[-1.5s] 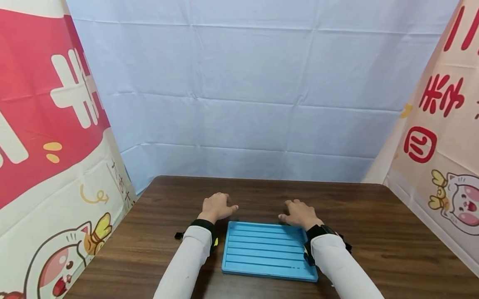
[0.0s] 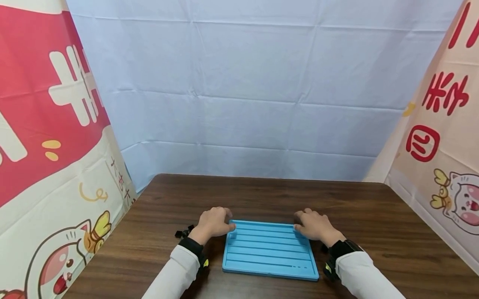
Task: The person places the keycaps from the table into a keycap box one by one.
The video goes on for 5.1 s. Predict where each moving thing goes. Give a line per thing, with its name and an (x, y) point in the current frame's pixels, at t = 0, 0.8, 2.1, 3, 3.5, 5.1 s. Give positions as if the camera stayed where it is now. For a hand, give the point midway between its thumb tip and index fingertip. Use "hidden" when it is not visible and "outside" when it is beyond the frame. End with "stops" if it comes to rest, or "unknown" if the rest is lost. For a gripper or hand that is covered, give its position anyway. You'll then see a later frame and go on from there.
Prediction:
left hand: (239, 222) (239, 231) (234, 239) (232, 253) stops
right hand: (300, 222) (311, 226) (325, 230) (334, 234) (336, 233) (342, 234)

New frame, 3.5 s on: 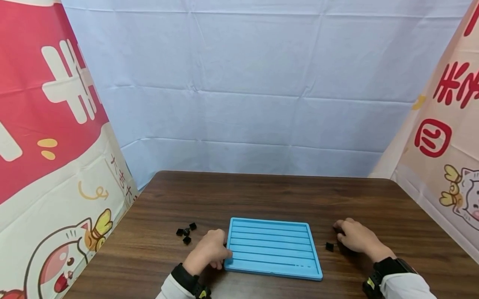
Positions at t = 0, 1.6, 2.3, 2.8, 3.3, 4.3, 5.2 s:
small black keycap: hidden (343, 233) (342, 224) (337, 218) (329, 219) (324, 221) (316, 219)
right hand: (341, 231) (347, 232) (343, 227) (337, 219) (327, 220) (324, 223) (316, 220)

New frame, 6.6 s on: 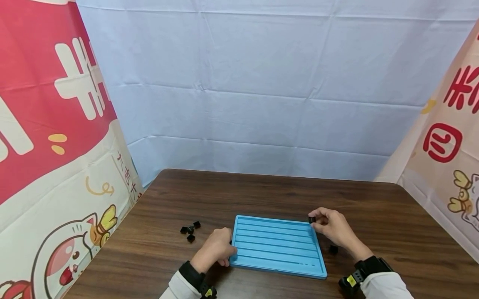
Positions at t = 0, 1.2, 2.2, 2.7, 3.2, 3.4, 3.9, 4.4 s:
small black keycap: (312, 220) (295, 223) (270, 231) (259, 229) (250, 229) (246, 228) (239, 229) (239, 230)
right hand: (316, 221) (300, 225) (275, 232) (264, 231) (257, 230) (253, 229) (247, 230) (244, 232)

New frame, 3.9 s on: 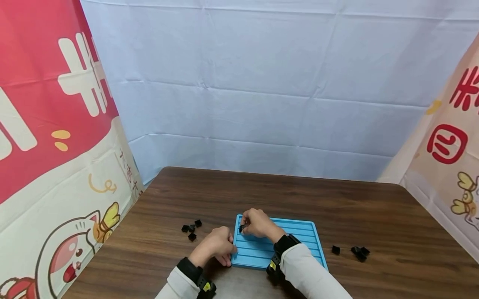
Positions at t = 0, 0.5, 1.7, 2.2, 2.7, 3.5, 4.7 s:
right hand: (248, 230) (245, 231) (249, 228) (256, 223) (259, 226) (282, 237) (317, 242)

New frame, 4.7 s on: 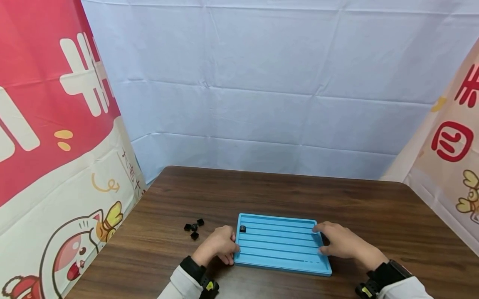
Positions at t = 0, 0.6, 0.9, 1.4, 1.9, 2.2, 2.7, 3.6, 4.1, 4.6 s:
small black keycap: (339, 249) (339, 249) (339, 249) (339, 249) (341, 250) (341, 250) (341, 246) (345, 234) (342, 236) (340, 234)
right hand: (319, 242) (338, 246) (341, 250) (342, 253) (345, 253) (345, 253) (344, 250) (345, 238) (344, 239) (340, 238)

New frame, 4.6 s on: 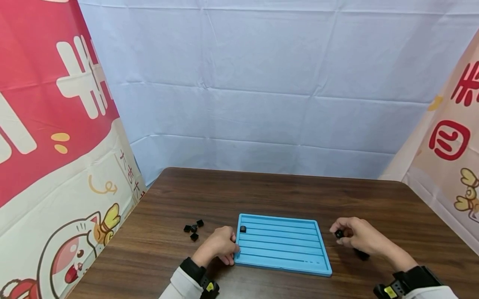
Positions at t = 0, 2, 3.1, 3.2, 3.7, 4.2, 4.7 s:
small black keycap: (339, 233) (330, 230) (297, 226) (292, 226) (276, 228) (263, 230) (257, 230)
right hand: (339, 238) (333, 232) (302, 228) (298, 227) (281, 230) (268, 232) (262, 231)

